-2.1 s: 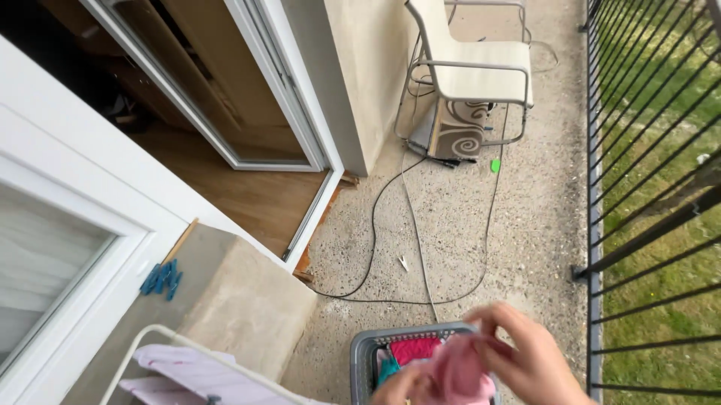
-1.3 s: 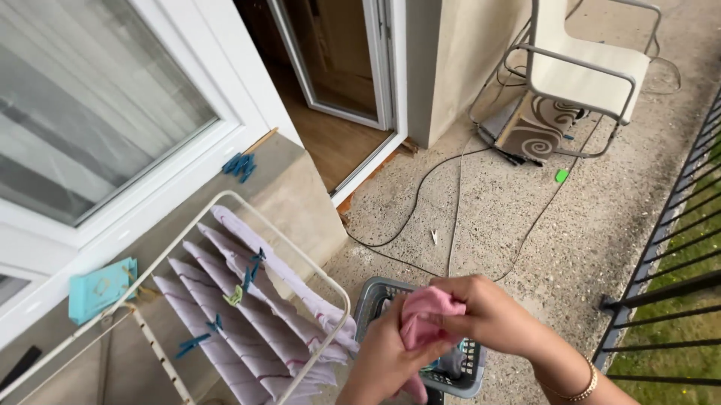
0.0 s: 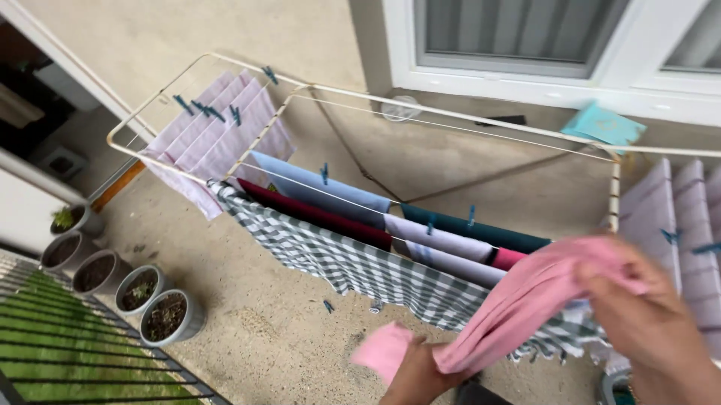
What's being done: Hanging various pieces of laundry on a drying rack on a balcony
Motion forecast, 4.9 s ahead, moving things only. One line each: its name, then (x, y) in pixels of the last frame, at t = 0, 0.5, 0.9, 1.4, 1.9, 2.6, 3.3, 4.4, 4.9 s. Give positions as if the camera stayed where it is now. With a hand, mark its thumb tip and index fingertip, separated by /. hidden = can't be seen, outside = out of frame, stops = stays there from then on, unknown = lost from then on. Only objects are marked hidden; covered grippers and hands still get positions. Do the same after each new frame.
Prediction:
pink cloth: (524, 298) (446, 209) (400, 190) (376, 199) (352, 205) (344, 188) (344, 146) (362, 232) (348, 218)
left hand: (470, 377)/(451, 368) (304, 262)/(314, 264) (312, 190)/(309, 194) (303, 202)/(304, 207) (285, 184)/(296, 188) (279, 152)/(277, 153) (261, 91)/(265, 93) (303, 182)/(291, 191) (281, 164)/(281, 166)
right hand: (589, 273)/(575, 251) (501, 109)/(486, 91) (390, 117)/(380, 116) (335, 125)/(339, 129) (320, 157)/(326, 157) (362, 148)/(360, 140) (386, 105)/(380, 108) (386, 215)/(401, 233) (384, 201)/(387, 209)

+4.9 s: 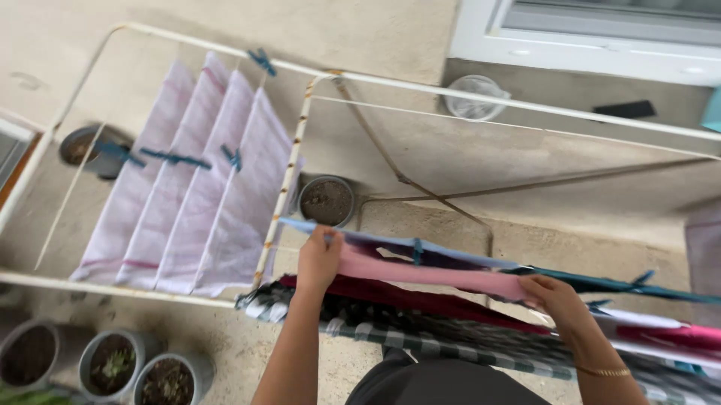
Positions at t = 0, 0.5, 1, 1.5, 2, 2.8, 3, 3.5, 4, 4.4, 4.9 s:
pink cloth: (428, 273) (437, 282) (380, 269) (380, 269) (380, 269) (380, 269) (380, 269) (380, 269) hidden hidden hidden
blue clothespin: (263, 62) (263, 62) (263, 62) (263, 62) (261, 55) (363, 213) (413, 281) hidden hidden hidden hidden
left hand: (341, 236)/(335, 235) (344, 243)/(348, 247) (297, 257)/(302, 248) (307, 259)/(299, 235) (303, 245)/(305, 249) (306, 263)/(310, 242) (295, 261)/(303, 249) (298, 262)/(304, 250) (555, 280)/(568, 269) outside outside
right hand: (521, 280)/(516, 281) (520, 285)/(518, 300) (333, 217)/(337, 217) (266, 110)/(275, 109) (244, 57)/(259, 56) (354, 201)/(355, 203) (404, 275)/(404, 276) (394, 279)/(397, 273) (677, 331)/(642, 312) outside outside

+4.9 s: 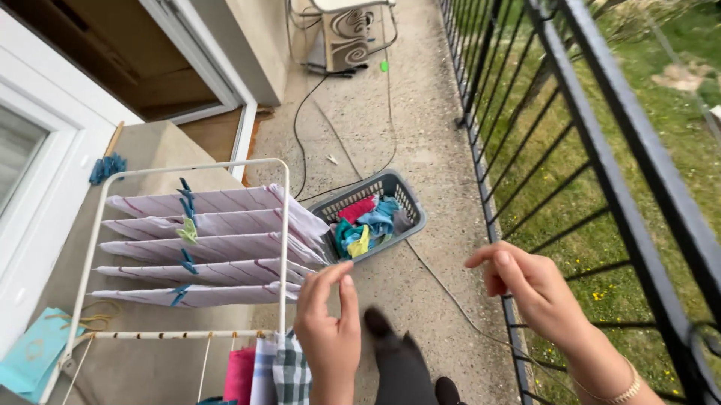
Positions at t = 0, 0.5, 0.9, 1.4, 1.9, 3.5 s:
teal cloth: (345, 235) (345, 235) (345, 235) (345, 235) (336, 229) (368, 227)
white clothespin: hidden hidden hidden (318, 265) (318, 265) (345, 350)
left hand: (344, 278)/(352, 267) (296, 134)/(302, 128) (306, 140)/(313, 133) (333, 205)/(337, 202) (344, 222)/(348, 217) (347, 338)/(349, 345)
right hand: (496, 254)/(466, 269) (399, 138)/(391, 155) (374, 152)/(373, 164) (369, 225)/(370, 228) (337, 226)/(341, 227) (369, 223)/(371, 225)

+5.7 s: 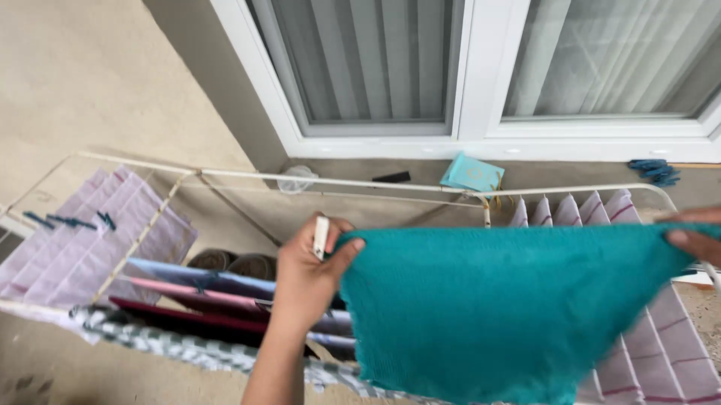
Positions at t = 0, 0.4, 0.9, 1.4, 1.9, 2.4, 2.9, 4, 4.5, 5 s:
teal cloth: (484, 309) (403, 208) (408, 206) (418, 204) (409, 244) (412, 208) stops
white clothespin: (321, 236) (287, 154) (351, 140) (383, 190) (379, 188) (393, 172) (419, 166) (425, 188) stops
left hand: (359, 243)/(325, 255) (298, 166)/(292, 166) (350, 147)/(348, 148) (379, 193)/(379, 188) (383, 188)/(378, 190) (397, 161)/(402, 171) (410, 155)/(418, 170) (384, 185)/(389, 179) (493, 207)/(502, 197) outside
right hand: (657, 216)/(648, 205) (521, 160)/(525, 149) (473, 156)/(475, 154) (449, 192)/(450, 188) (443, 185)/(452, 203) (437, 184)/(435, 182) (414, 165)/(418, 158) (485, 165)/(465, 181) (705, 248)/(650, 258) outside

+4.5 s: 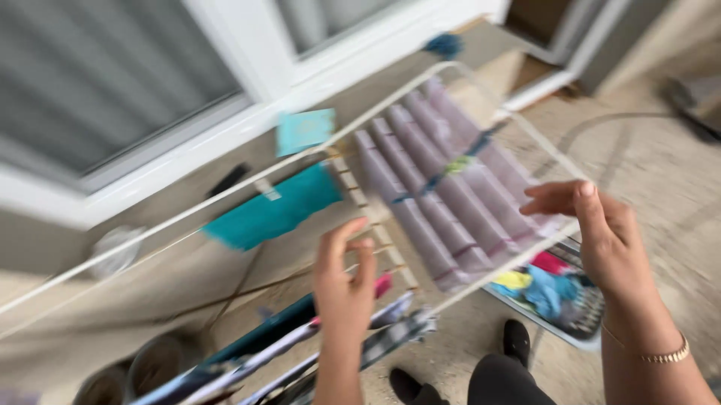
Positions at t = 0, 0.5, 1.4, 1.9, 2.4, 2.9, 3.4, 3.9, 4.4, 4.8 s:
light blue cloth: hidden (569, 290) (569, 290) (572, 278) (649, 241) outside (630, 279) outside outside outside
left hand: (365, 241)/(367, 221) (663, 184)/(663, 176) (560, 264)/(556, 270) (559, 288)/(557, 290) (660, 274)/(657, 264) outside (540, 331)/(518, 324) outside unknown
right hand: (586, 182)/(535, 200) outside (573, 296)/(575, 298) (571, 285)/(571, 284) (667, 266)/(664, 265) outside (655, 203)/(643, 203) (335, 175)/(378, 223) outside outside

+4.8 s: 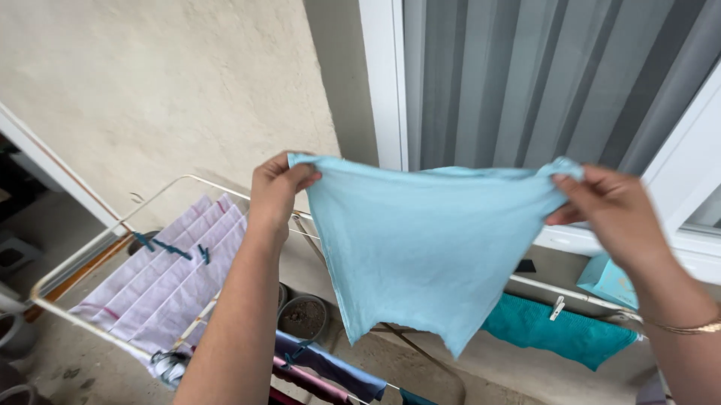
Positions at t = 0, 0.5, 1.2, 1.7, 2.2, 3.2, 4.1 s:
light blue cloth: (422, 247) (409, 226) (402, 280) (429, 280) (421, 274) stops
left hand: (314, 172)/(317, 165) (379, 185)/(383, 179) (384, 248)/(374, 257) (394, 254)/(391, 259) (484, 258)/(487, 260) (707, 322)/(697, 326) (683, 317)/(680, 312)
right hand: (555, 181)/(548, 189) (485, 211)/(483, 212) (443, 270)/(447, 275) (482, 288)/(481, 288) (595, 298)/(592, 300) outside outside

